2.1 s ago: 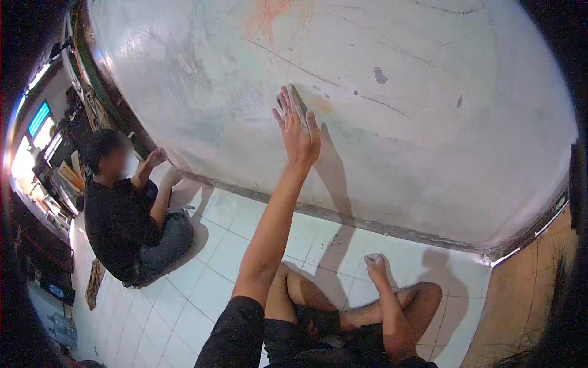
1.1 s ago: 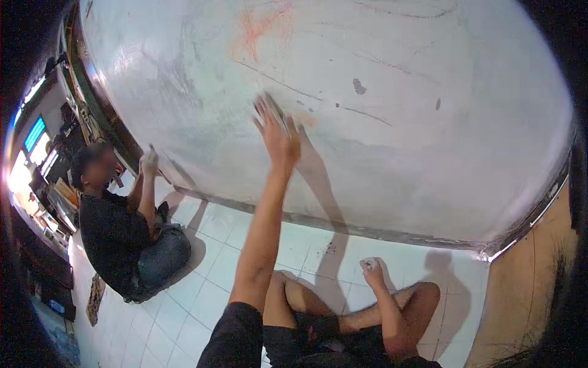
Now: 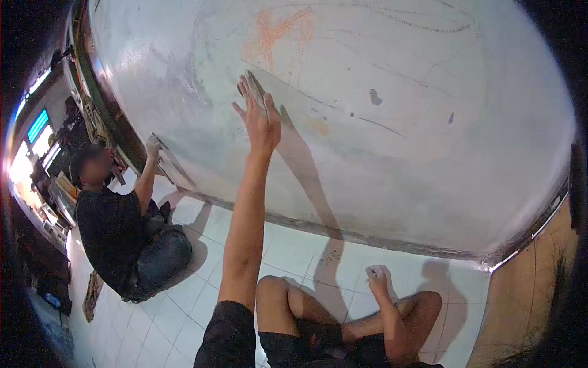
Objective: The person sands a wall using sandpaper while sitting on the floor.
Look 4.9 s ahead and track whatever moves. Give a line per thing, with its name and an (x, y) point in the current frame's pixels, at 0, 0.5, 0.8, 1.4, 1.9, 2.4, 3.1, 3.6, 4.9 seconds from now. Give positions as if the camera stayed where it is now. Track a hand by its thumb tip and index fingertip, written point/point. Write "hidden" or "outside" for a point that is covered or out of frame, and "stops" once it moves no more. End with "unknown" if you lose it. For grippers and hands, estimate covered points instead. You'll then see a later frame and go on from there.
folded piece of sandpaper: (252, 86) (231, 51) (262, 97) (240, 68) (242, 68) (243, 73) (227, 36) (246, 68) (243, 69)
left hand: (273, 97)/(252, 78) (254, 55)/(230, 44) (284, 101)/(259, 85) (260, 74)/(240, 58) (257, 75)/(238, 58) (256, 81)/(244, 62) (235, 43)/(229, 26) (253, 77)/(251, 59) (251, 69)/(239, 53)

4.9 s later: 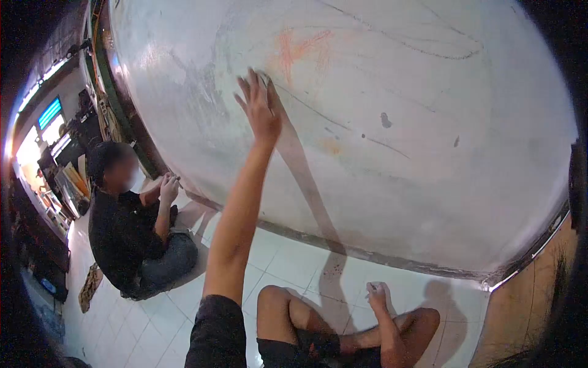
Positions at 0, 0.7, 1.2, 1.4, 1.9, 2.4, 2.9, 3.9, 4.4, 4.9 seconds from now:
folded piece of sandpaper: (261, 85) (277, 158) (348, 289) (357, 287) (347, 274) (351, 278) (367, 296) (408, 190) (410, 192) (385, 167)
cigarette: (373, 287) (374, 289) (370, 296) (367, 291) (358, 280) (368, 279) (352, 293) (354, 295) (357, 303) (358, 299)
left hand: (269, 85)/(258, 68) (285, 168)/(283, 148) (350, 284)/(353, 283) (348, 279)/(356, 283) (336, 269)/(347, 273) (342, 272)/(351, 273) (360, 293)/(361, 289) (362, 299)/(360, 297) (361, 306)/(360, 300) (359, 304)/(361, 301)
right hand: (366, 289)/(369, 285) (370, 287)/(370, 287) (365, 293)/(364, 294) (363, 292)/(364, 290) (352, 276)/(358, 269) (363, 274)/(361, 273) (373, 295)/(371, 292) (405, 199)/(393, 184) (403, 202)/(390, 184) (387, 190)/(370, 171)

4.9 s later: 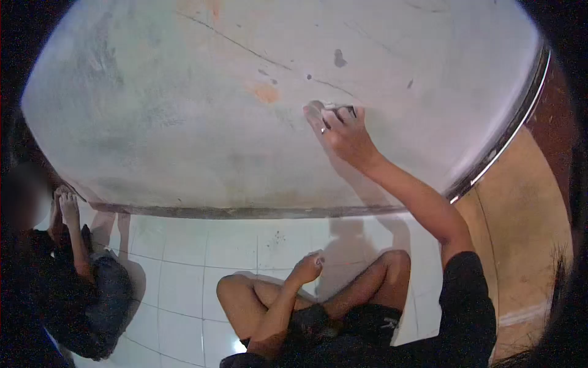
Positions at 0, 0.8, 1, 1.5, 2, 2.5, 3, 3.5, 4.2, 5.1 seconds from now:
folded piece of sandpaper: (334, 110) (359, 123) (345, 119) (350, 122) (338, 117) (353, 126) (335, 115) (343, 250) (343, 238) (340, 239)
cigarette: (318, 260) (312, 265) (313, 263) (313, 265) (314, 258) (311, 255) (304, 249) (262, 220) hidden hidden
left hand: (322, 265)/(322, 261) (319, 269)/(313, 265) (321, 266)/(315, 263) (322, 268)/(315, 266) (320, 259)/(316, 256) (318, 254)/(315, 249) (314, 251)/(311, 249) (278, 210)/(268, 219) unknown
right hand: (338, 136)/(318, 117) (355, 139)/(335, 121) (344, 141)/(326, 121) (347, 140)/(329, 121) (337, 136)/(316, 116) (348, 142)/(331, 123) (337, 140)/(322, 116) (339, 260)/(336, 240) (336, 244)/(338, 233) (335, 244)/(336, 233)

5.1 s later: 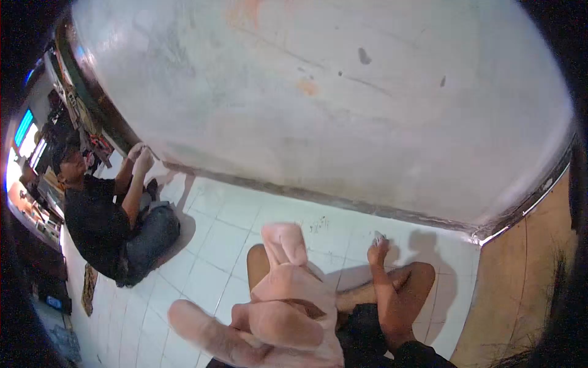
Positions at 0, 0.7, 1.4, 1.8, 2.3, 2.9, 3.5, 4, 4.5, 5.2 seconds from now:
folded piece of sandpaper: (379, 239) (377, 241) (342, 112) (325, 92) (327, 96) (324, 91) (331, 98) (337, 101) stops
cigarette: hidden (316, 219) (309, 225) (306, 222) (308, 223) (308, 221) (311, 222) (315, 225) (315, 229) (316, 231)
left hand: (325, 350)/(192, 313) (332, 215)/(317, 215) (318, 221)/(314, 225) (315, 218)/(314, 224) (316, 219)/(316, 221) (317, 219)/(316, 221) (313, 216)/(314, 219) (316, 218)/(316, 219) (315, 220)/(315, 222) (316, 222)/(318, 225)
right hand: (372, 242)/(376, 232) (372, 242)/(374, 233) (347, 129)/(331, 109) (333, 114)/(316, 95) (337, 119)/(320, 99) (331, 116)/(315, 94) (342, 114)/(323, 99) (346, 124)/(329, 101) stops

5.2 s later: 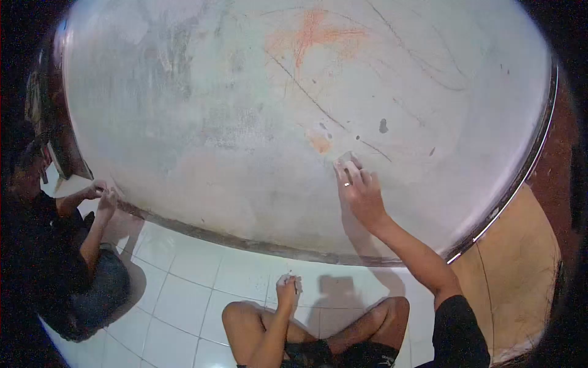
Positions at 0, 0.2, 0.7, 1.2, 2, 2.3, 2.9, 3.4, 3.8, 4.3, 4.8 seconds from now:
folded piece of sandpaper: (348, 164) (344, 161) (346, 163) (342, 162) (341, 171) (317, 146) (296, 118) (307, 131) (307, 139) (291, 110) (296, 119)
right hand: (347, 186)/(339, 161) (346, 185)/(338, 160) (343, 183)/(338, 157) (341, 184)/(336, 159) (338, 188)/(333, 163) (318, 167)/(310, 141) (299, 147)/(290, 120) (305, 149)/(297, 127) (309, 156)/(298, 133) (299, 139)/(288, 113) (301, 145)/(291, 120)

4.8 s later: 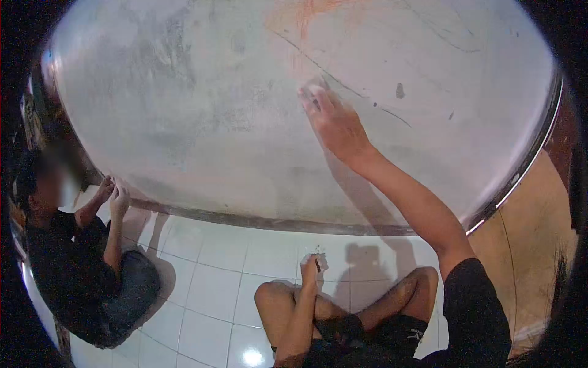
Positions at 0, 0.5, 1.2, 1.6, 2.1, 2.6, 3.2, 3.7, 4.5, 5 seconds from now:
folded piece of sandpaper: (313, 90) (335, 121) (353, 275) (356, 274) (323, 189) (367, 154) (368, 145) (340, 135) (361, 262) (363, 271)
cigarette: (318, 265) (321, 265) (346, 271) (358, 267) (372, 261) (354, 270) (353, 274) (353, 281) (376, 257) (350, 269)
left hand: (318, 256)/(321, 256) (319, 256)/(323, 257) (356, 272)/(356, 268) (366, 280)/(364, 272) (325, 199)/(322, 190) (356, 162)/(363, 146) (351, 155)/(357, 136) (341, 158)/(343, 138) (358, 267)/(357, 263) (360, 265)/(360, 267)
right hand: (322, 117)/(308, 92) (338, 143)/(326, 123) (356, 283)/(352, 276) (353, 280)/(352, 271) (364, 261)/(363, 258) (349, 272)/(349, 270) (347, 279)/(347, 276) (348, 284)/(348, 281) (374, 256)/(368, 254) (365, 264)/(361, 260)

